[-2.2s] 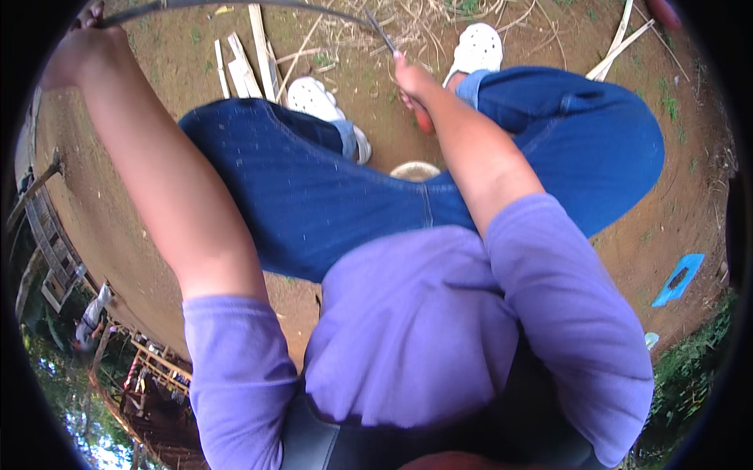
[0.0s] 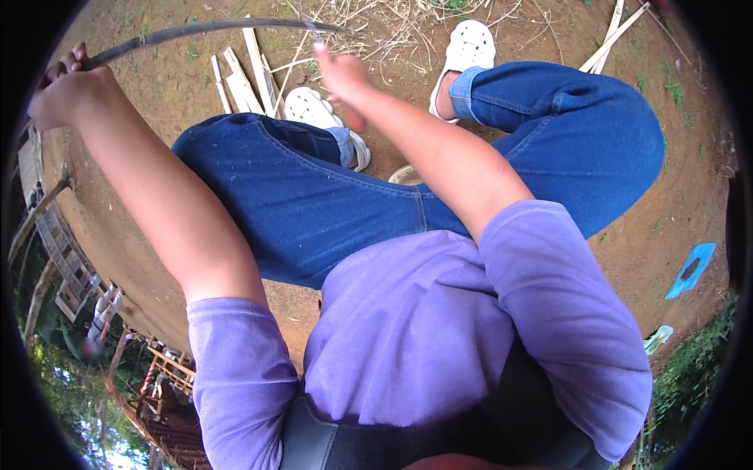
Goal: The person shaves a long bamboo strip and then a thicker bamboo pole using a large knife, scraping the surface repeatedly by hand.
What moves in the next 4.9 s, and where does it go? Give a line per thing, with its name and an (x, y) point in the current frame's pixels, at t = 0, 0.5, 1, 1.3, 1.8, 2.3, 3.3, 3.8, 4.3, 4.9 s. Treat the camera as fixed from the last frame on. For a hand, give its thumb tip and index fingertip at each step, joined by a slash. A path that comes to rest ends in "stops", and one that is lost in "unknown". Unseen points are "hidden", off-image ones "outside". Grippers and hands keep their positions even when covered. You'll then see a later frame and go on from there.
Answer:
long bamboo strip: hidden (134, 42) (140, 29) (134, 53) (131, 44) (137, 43) (136, 36) (81, 37) hidden (74, 152)
large knife with orange handle: (319, 45) (378, 61) (346, 63) (373, 63) (342, 32) (381, 47) (381, 47) outside outside (237, 149)
right hand: (318, 46)/(328, 81) (380, 62)/(383, 94) (356, 61)/(365, 78) (377, 65)/(379, 99) (343, 40)/(351, 76) (382, 51)/(387, 81) (378, 51)/(376, 82) outside/(343, 12) (301, 22)/outside (312, 186)/(276, 130)

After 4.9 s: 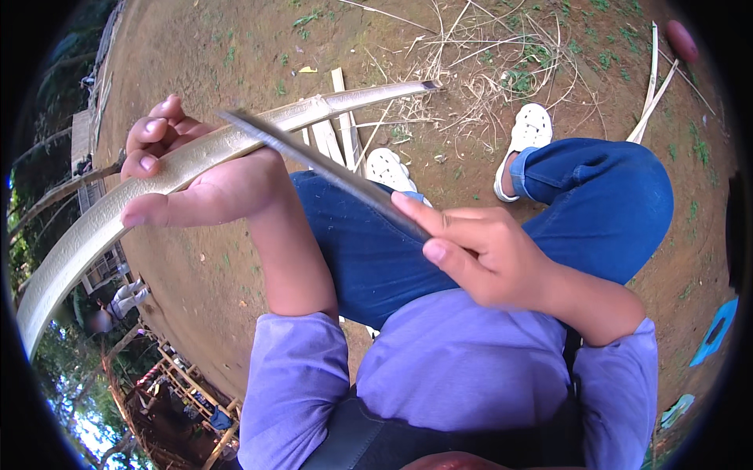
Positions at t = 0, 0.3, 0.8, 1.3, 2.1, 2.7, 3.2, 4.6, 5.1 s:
long bamboo strip: (218, 146) (221, 137) (219, 141) (220, 139) (210, 148) (153, 197) (157, 232) (140, 275) (149, 263)
large knife with orange handle: (374, 197) (386, 174) (377, 202) (417, 162) (370, 208) (365, 200) (265, 425) (447, 169) (406, 176)
right hand: (433, 238)/(406, 190) (439, 221)/(416, 192) (443, 251)/(409, 200) (446, 215)/(428, 181) (426, 252)/(394, 192) (430, 268)/(401, 207) (382, 439)/(288, 381) (480, 213)/(452, 171) (445, 224)/(403, 167)

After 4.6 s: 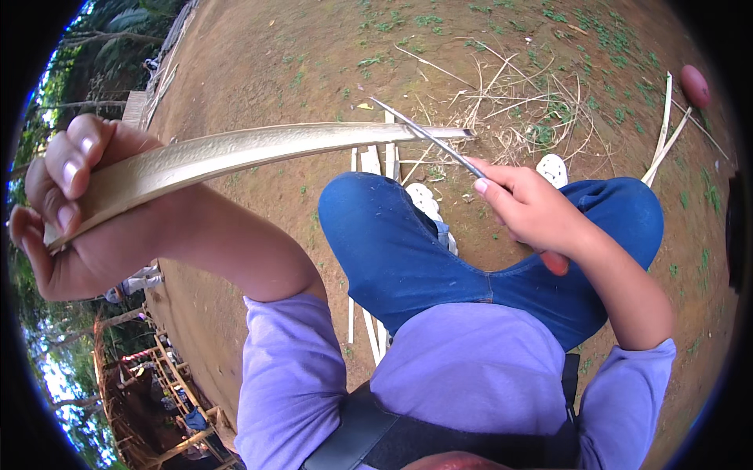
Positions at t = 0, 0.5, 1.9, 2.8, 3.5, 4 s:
long bamboo strip: (259, 145) (261, 148) (246, 136) (292, 148) (303, 155) (298, 143)
large knife with orange handle: (459, 159) (430, 150) (377, 161) (425, 163) (417, 180) (383, 195)
left hand: (31, 231)/(53, 233) (28, 238)/(52, 239) (36, 212)/(47, 207) (32, 247)/(51, 256) (30, 264)/(48, 276) unknown
right hand: (479, 185)/(464, 165) (452, 178)/(430, 150) (425, 210)/(402, 162) (452, 212)/(437, 175) (457, 222)/(439, 186) (441, 245)/(412, 189)

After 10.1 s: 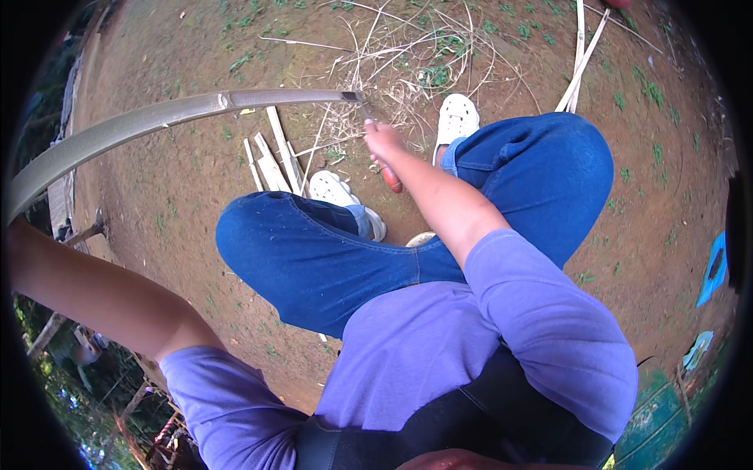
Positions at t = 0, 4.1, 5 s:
large knife with orange handle: (368, 116) (170, 220) (113, 282)
right hand: (368, 121)/(366, 132) (265, 276)/(175, 189) (194, 321)/(75, 234)

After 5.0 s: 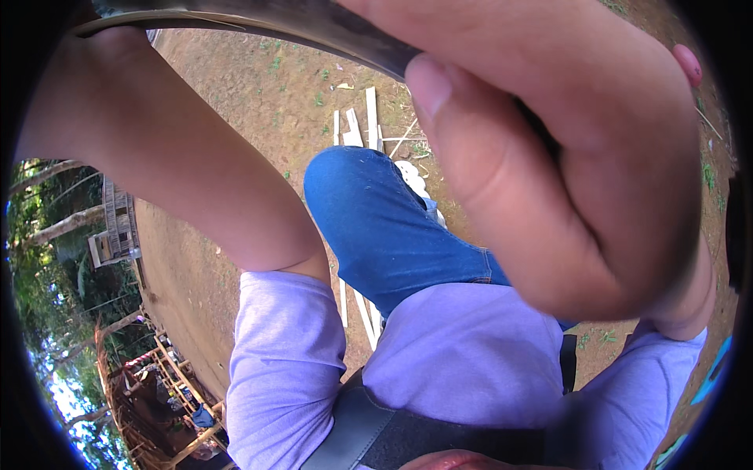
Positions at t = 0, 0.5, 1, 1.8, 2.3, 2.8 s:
long bamboo strip: hidden hidden (191, 13) (174, 34) (194, 39) (234, 27)
large knife with orange handle: (371, 42) (299, 8) outside outside outside (343, 1)
right hand: (451, 101)/outside (423, 51)/outside (471, 6)/outside outside unknown

